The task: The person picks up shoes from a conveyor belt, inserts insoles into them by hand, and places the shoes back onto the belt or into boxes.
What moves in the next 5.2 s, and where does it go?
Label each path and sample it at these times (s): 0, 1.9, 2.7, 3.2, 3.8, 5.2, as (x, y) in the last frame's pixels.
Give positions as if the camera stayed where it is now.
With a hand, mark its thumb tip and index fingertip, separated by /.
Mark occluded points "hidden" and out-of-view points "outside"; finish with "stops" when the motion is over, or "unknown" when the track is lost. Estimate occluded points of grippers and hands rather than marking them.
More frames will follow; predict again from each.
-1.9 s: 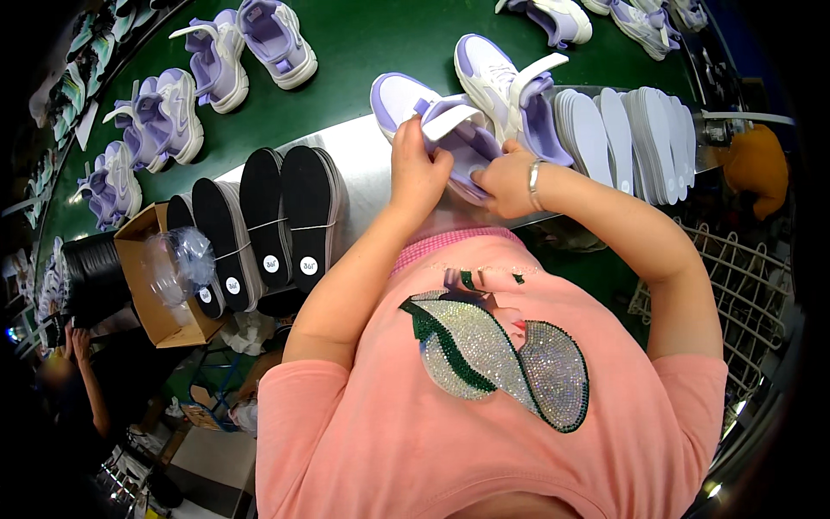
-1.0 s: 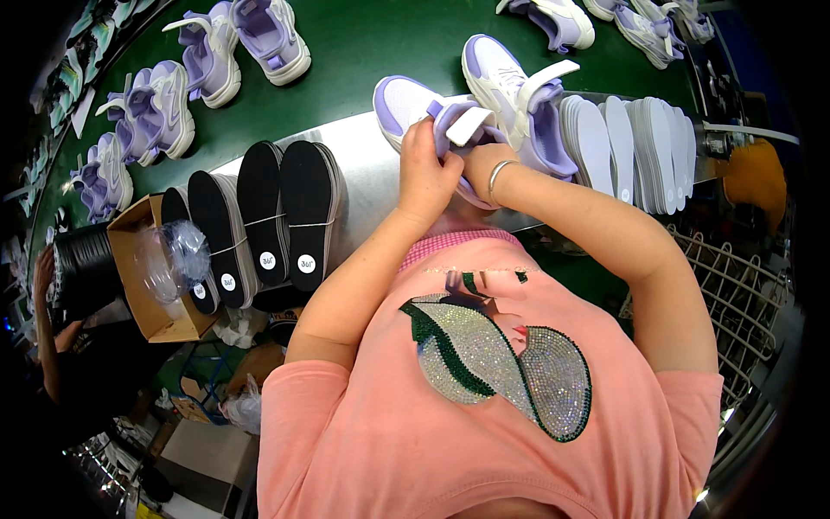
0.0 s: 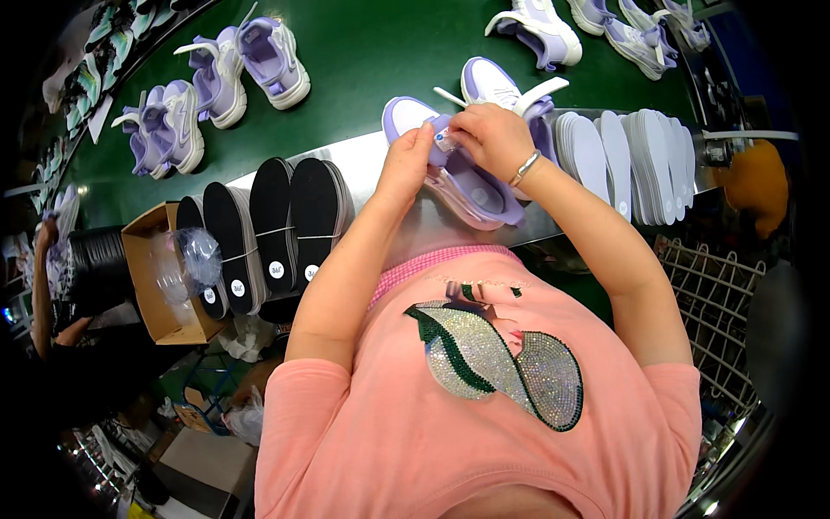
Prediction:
white and purple sneaker: (449, 163) (422, 140) stops
white and purple sneaker: (506, 104) (513, 154) (507, 155) (508, 155) (508, 152) (512, 161)
pale lavender insole: (476, 192) (442, 174) stops
pale lavender insole: hidden (639, 165) (547, 186) (519, 173) hidden hidden
left hand: (426, 122)/(444, 136) (512, 123)/(496, 106) (506, 132)/(491, 126) (512, 137)/(500, 127) (516, 134)/(503, 125) (527, 154)/(515, 136)
right hand: (456, 142)/(448, 132) (635, 173)/(635, 179) (568, 222)/(572, 208) (524, 193)/(531, 193) (524, 192)/(527, 190) (524, 204)/(534, 206)

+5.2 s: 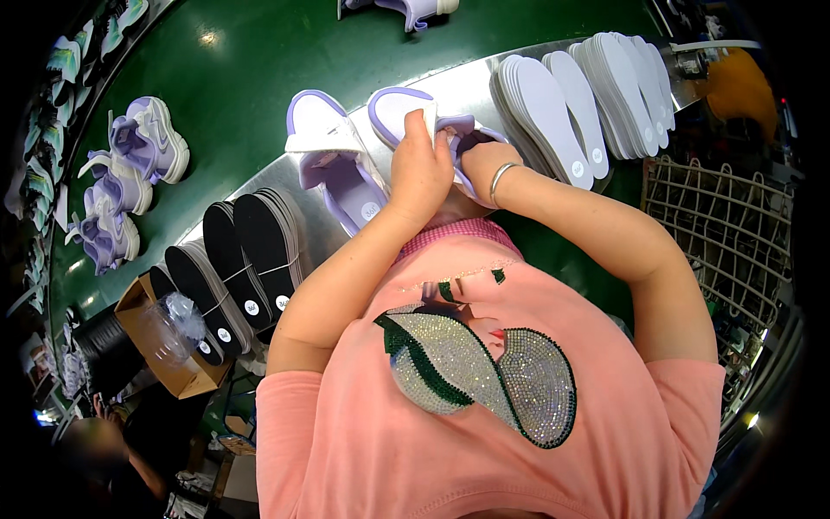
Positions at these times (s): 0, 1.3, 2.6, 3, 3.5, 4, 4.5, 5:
white and purple sneaker: (432, 143) (449, 127) (238, 66) stops
white and purple sneaker: hidden hidden outside outside (393, 64) (406, 117) (411, 124) (413, 123)
white and purple sneaker: hidden hidden outside outside (432, 2) (475, 76) stops
pale lavender insole: hidden (481, 153) (241, 75) stops
pale lavender insole: hidden hidden hidden hidden hidden (564, 91) (571, 108) (514, 134)
left hand: (444, 132)/(425, 116) (435, 160)/(396, 117) (400, 145)/(384, 122) (402, 138)/(387, 116) (414, 98)/(364, 85) (410, 104)/(392, 90) (388, 83)/(389, 91) (412, 111)/(388, 83)
right hand: (464, 182)/(478, 179) (496, 200)/(491, 189) outside outside (444, 54)/(468, 50) (532, 126)/(533, 118) (561, 129)/(576, 116) (543, 162)/(547, 156)

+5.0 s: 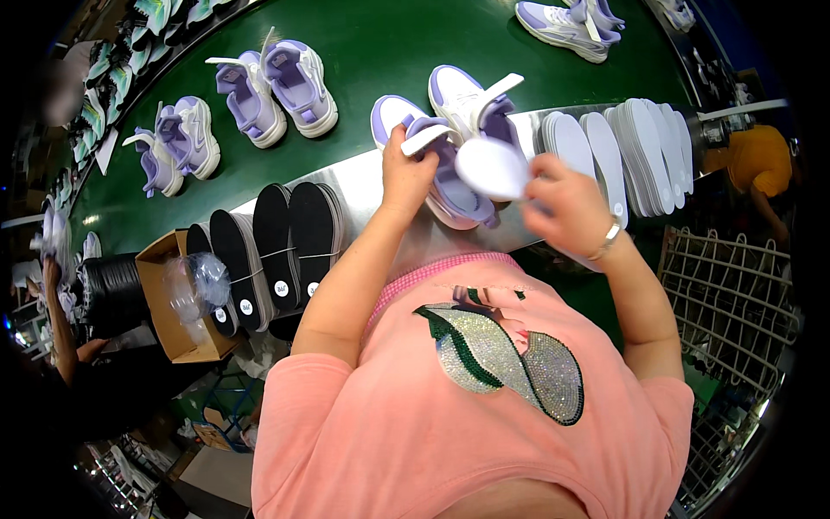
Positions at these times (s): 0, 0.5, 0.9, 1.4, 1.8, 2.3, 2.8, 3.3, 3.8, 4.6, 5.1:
white and purple sneaker: (432, 161) (425, 159) (426, 160) (425, 160) (421, 160) (429, 160) (430, 160) (432, 159) (431, 155) (411, 152) (411, 152)
white and purple sneaker: (479, 122) (479, 122) (479, 122) (479, 122) (479, 122) (479, 122) (479, 122) (479, 122) (479, 122) (500, 142) (500, 152)
pale lavender insole: (508, 175) (455, 179) (451, 176) (453, 178) (455, 180) (457, 183) (459, 186) (457, 180) (458, 177) (441, 168) (441, 168)
pale lavender insole: hidden hidden hidden hidden hidden hidden hidden hidden (609, 157) (615, 157) (619, 194)
left hand: (431, 149)/(414, 122) (430, 160)/(415, 133) (430, 161)/(417, 138) (437, 158)/(411, 131) (440, 155)/(409, 131) (436, 162)/(427, 138) (429, 169)/(421, 140) (444, 160)/(430, 137) (433, 153)/(425, 132) (504, 131)/(488, 109) (499, 123)/(486, 126)
right hand: (535, 203)/(540, 198) (472, 202)/(477, 189) (474, 201)/(473, 194) (443, 198)/(437, 179) (438, 192)/(436, 165) (490, 223)/(490, 211) (490, 208)/(482, 197) (476, 200)/(475, 202) (467, 200)/(466, 197) (607, 171)/(620, 163) (602, 182)/(603, 195)

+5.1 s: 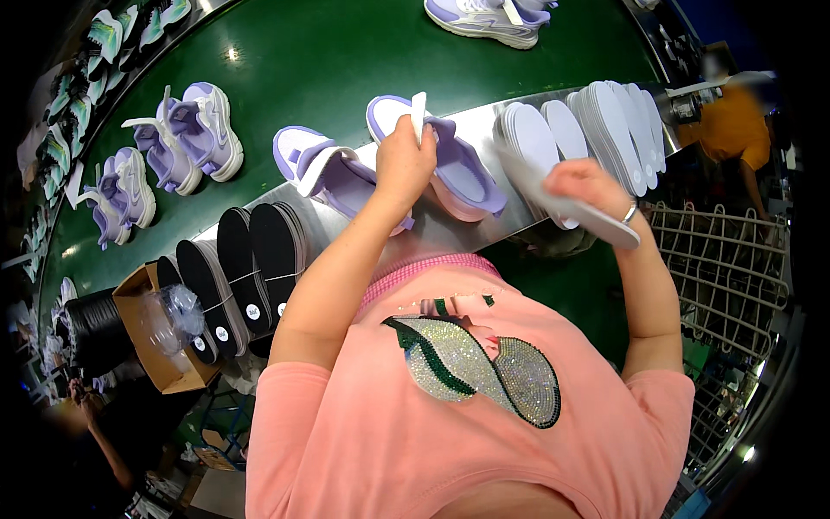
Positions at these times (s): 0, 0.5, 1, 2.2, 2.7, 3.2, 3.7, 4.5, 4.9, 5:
white and purple sneaker: (436, 158) (438, 160) (437, 160) (444, 160) (450, 169) (450, 162) (451, 156) (454, 159) (458, 165) (458, 166)
pale lavender insole: (565, 199) (481, 181) (460, 168) (475, 175) (479, 184) (481, 179) (475, 174) (489, 176) stops
left hand: (431, 128)/(419, 132) (437, 140)/(424, 139) (442, 142)/(428, 140) (446, 140)/(432, 140) (434, 164)/(424, 155) (450, 151)/(436, 144) (452, 154)/(436, 145) (450, 159)/(438, 149) (467, 154)/(446, 137) (461, 169)/(436, 137)
right hand: (549, 182)/(552, 195) (506, 204)/(515, 197) (466, 192)/(477, 188) (494, 217)/(502, 208) (533, 162)/(521, 154) (508, 218)/(502, 216) (485, 211)/(488, 189) (515, 216)/(506, 199) (506, 226)/(499, 218) (499, 227)/(494, 220)

